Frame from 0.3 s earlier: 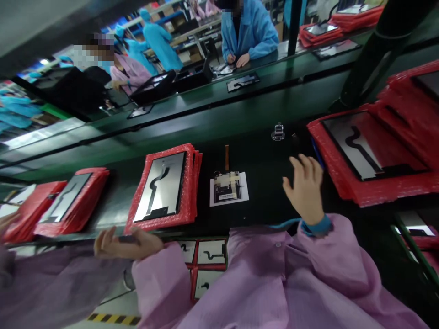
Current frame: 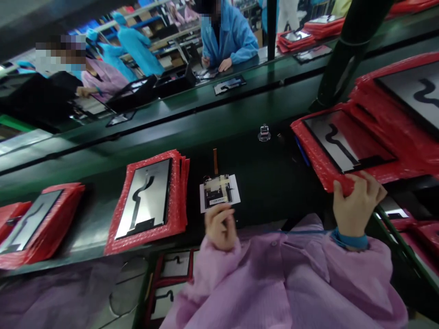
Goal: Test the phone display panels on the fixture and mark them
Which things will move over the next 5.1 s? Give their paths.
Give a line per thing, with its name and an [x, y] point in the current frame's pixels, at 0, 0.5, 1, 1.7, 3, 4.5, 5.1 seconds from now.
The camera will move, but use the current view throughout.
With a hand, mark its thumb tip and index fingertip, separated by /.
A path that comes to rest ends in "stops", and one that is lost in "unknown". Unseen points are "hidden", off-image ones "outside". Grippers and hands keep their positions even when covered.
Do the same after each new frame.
display panel on red bubble wrap: [341, 142] [345, 143] [324, 162] [271, 178] [266, 184] stops
blue marker pen: [303, 152] [303, 152] [303, 152] [303, 152] [300, 151] [284, 201] [285, 202]
left hand: [228, 214]/[233, 212] [330, 180]/[326, 167] [314, 178]/[312, 178] [254, 207]/[240, 192] [262, 217]/[249, 194] [242, 211]/[245, 210] [243, 212]/[245, 209]
right hand: [337, 181]/[343, 175] [348, 181]/[346, 180] [331, 202]/[329, 193] [294, 195]/[296, 185] [301, 155]/[303, 154] [269, 196]/[276, 208] [271, 196]/[279, 208]

